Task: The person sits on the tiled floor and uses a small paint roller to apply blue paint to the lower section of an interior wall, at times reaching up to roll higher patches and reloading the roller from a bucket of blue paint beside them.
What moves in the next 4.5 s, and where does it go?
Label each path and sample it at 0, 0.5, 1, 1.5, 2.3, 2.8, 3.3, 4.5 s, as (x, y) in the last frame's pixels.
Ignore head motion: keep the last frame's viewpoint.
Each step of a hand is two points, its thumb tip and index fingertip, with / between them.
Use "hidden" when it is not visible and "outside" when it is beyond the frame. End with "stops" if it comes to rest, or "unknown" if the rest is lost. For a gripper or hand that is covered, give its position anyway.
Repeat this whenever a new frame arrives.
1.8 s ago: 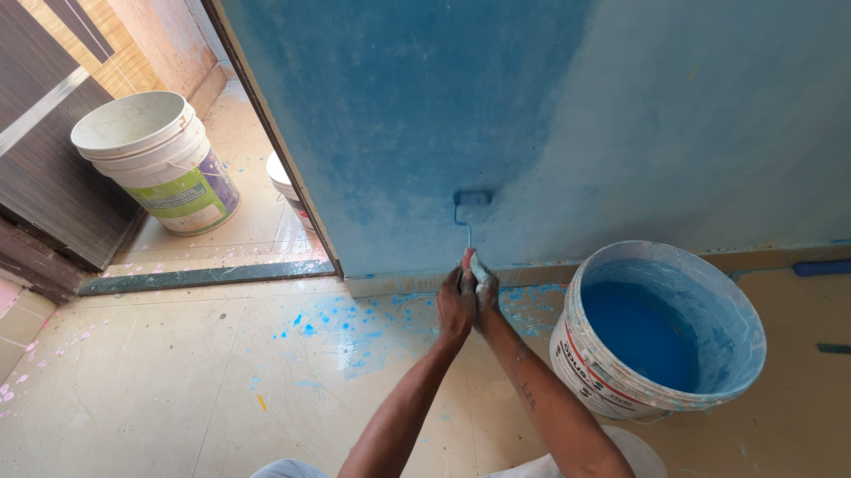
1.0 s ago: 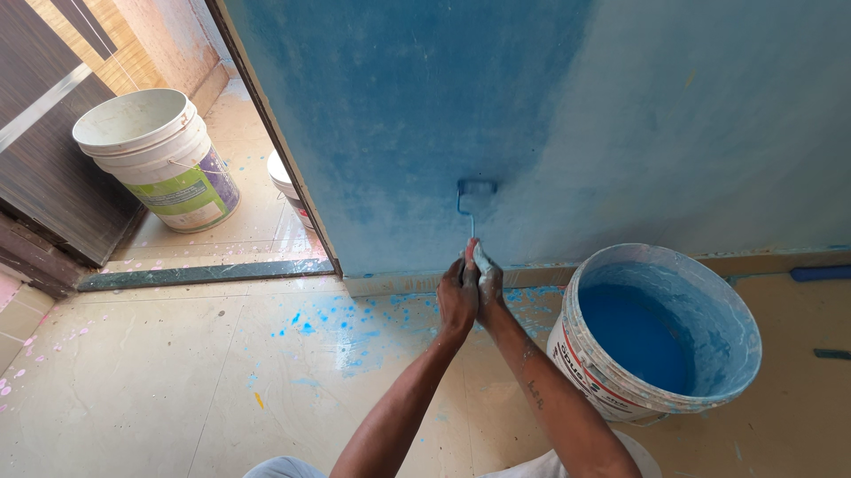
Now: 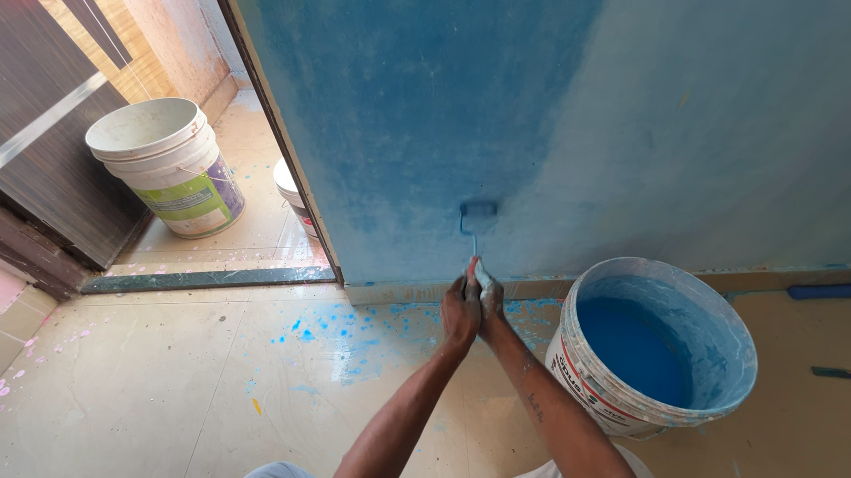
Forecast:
small paint roller with red handle: (475, 240) (475, 234) (476, 225) (476, 234) (470, 253) (475, 245) (445, 240) (480, 251)
left hand: (472, 279)/(462, 270) (473, 273)/(464, 266) (474, 269)/(466, 262) (475, 274)/(466, 268) (472, 286)/(466, 285) (476, 281)/(477, 278) (461, 271)/(479, 262) (495, 280)/(512, 270)
right hand: (481, 260)/(468, 258) (483, 254)/(469, 253) (484, 248)/(471, 249) (482, 253)/(468, 255) (478, 267)/(464, 274) (481, 260)/(469, 269) (465, 269)/(475, 272) (497, 275)/(507, 277)

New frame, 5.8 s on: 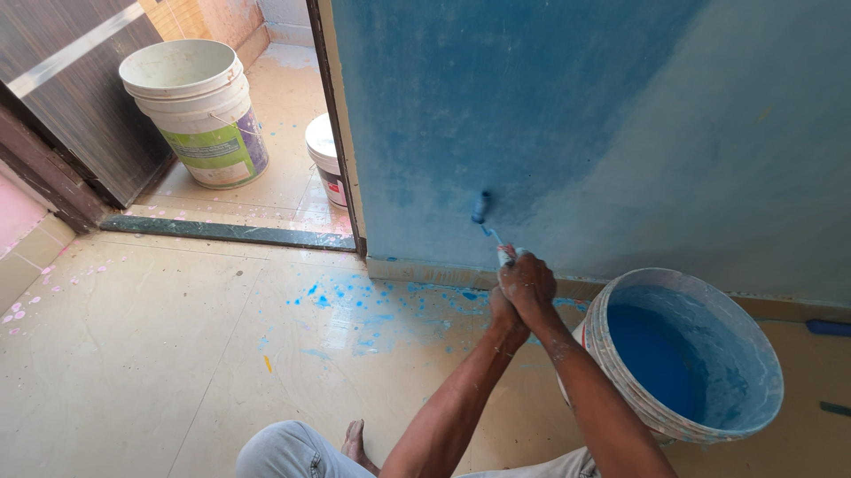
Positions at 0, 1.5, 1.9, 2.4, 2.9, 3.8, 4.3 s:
small paint roller with red handle: (495, 235) (488, 231) (459, 228) (504, 234) (474, 227) (430, 221) (425, 219)
left hand: (507, 267)/(525, 258) (502, 260)/(521, 248) (476, 257)/(495, 246) (515, 263)/(537, 252) (489, 258)/(508, 246) (449, 248)/(467, 237) (442, 248)/(460, 237)
right hand: (506, 257)/(515, 264) (499, 256)/(511, 260) (474, 253)/(484, 255) (518, 256)/(526, 262) (489, 254)/(498, 252) (448, 244)/(457, 247) (441, 239)/(450, 245)

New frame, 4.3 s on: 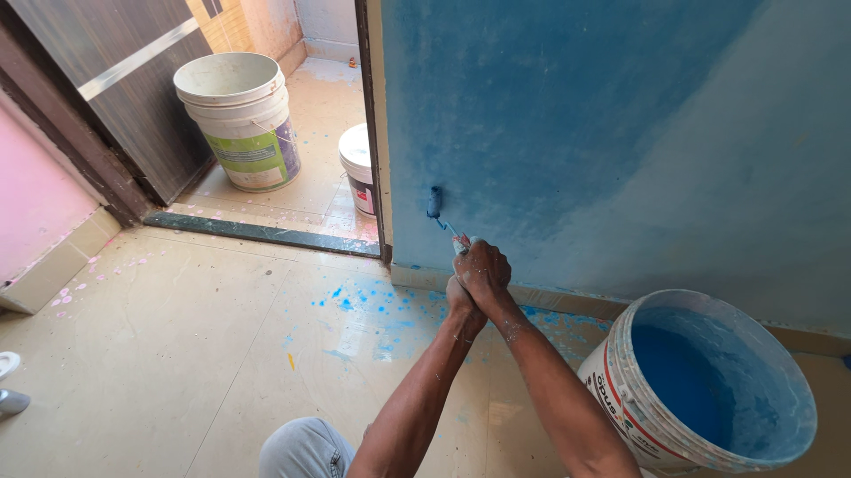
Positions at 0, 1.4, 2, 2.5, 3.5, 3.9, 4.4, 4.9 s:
small paint roller with red handle: (449, 230) (486, 232) (464, 229) (454, 235) (487, 251) (443, 245) (510, 258) (493, 335)
left hand: (465, 259)/(484, 249) (500, 260)/(520, 252) (481, 259)/(500, 248) (474, 260)/(491, 247) (500, 278)/(516, 267) (457, 274)/(473, 260) (520, 291)/(539, 284) (487, 395)/(489, 368)
right hand: (464, 250)/(472, 257) (499, 257)/(508, 258) (476, 254)/(487, 257) (466, 255)/(478, 263) (498, 276)/(509, 278) (453, 268)/(460, 274) (520, 277)/(529, 289) (495, 369)/(483, 353)

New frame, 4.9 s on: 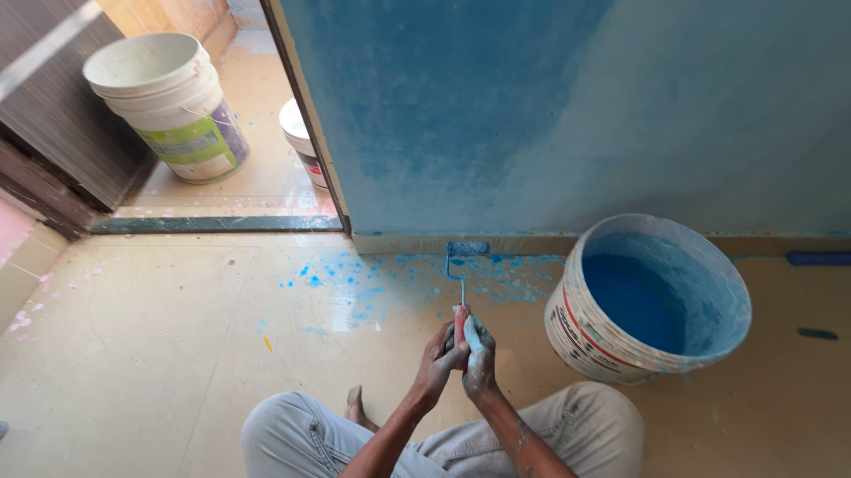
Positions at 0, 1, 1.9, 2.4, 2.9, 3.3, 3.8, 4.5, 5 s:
small paint roller with red handle: (463, 287) (653, 251) (667, 300) (700, 287) (752, 253) (699, 273) (699, 267) (691, 285) (692, 293)
left hand: (463, 343)/(464, 318) (402, 407)/(388, 367) (331, 421)/(300, 395) (342, 415)/(315, 387) (341, 418)/(313, 390) (335, 422)/(305, 396) (339, 423)/(309, 397) stops
right hand: (469, 318)/(457, 305) (669, 308)/(662, 285) (682, 306)/(671, 306) (755, 327)/(757, 318) (782, 323)/(809, 314) (721, 339)/(742, 324) (718, 330)/(742, 315) (718, 338)/(727, 329) (721, 343)/(729, 337)

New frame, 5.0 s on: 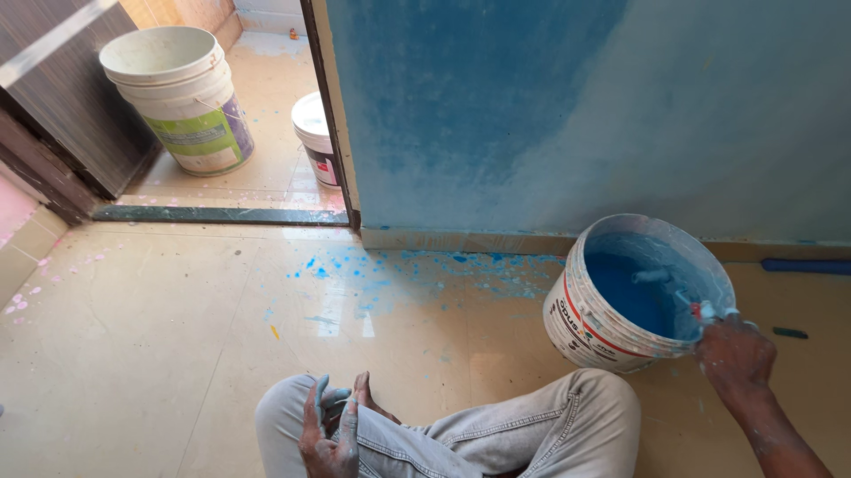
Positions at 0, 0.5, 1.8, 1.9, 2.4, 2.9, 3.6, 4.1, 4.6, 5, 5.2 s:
small paint roller with red handle: (678, 293) (681, 302) (543, 235) (521, 226) (491, 214) (485, 217) (496, 191) (487, 232) (495, 225) (503, 210) (503, 219)
left hand: (349, 405)/(321, 379) (352, 404)/(325, 378) (307, 329)/(287, 306) (306, 312)/(289, 291) (317, 327)/(299, 303) (313, 334)/(296, 312) stops
right hand: (704, 339)/(711, 334) (697, 351)/(715, 338) (546, 271)/(532, 262) (525, 259)/(512, 251) (495, 236)/(483, 237) (488, 235)/(474, 234) (503, 217)/(486, 214) (491, 248)/(475, 247) (499, 242)/(483, 238) (509, 231)/(492, 229) (510, 236)/(493, 235)

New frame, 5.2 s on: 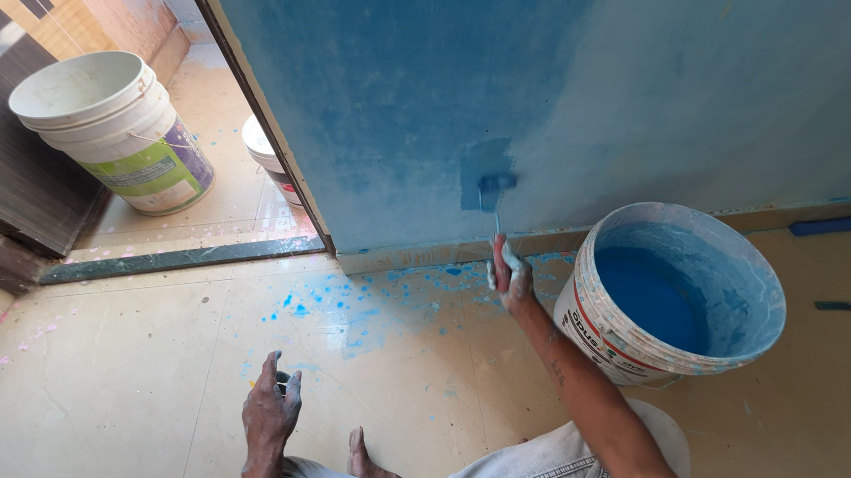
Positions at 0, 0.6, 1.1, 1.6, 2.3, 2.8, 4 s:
small paint roller with red handle: (496, 219) (508, 179) (508, 213) (506, 248) (511, 239) (514, 221) (515, 211)
right hand: (507, 238)/(488, 238) (521, 209)/(501, 208) (519, 234)/(498, 231) (513, 258)/(498, 264) (518, 251)/(501, 254) (524, 237)/(503, 239) (527, 232)/(506, 234)

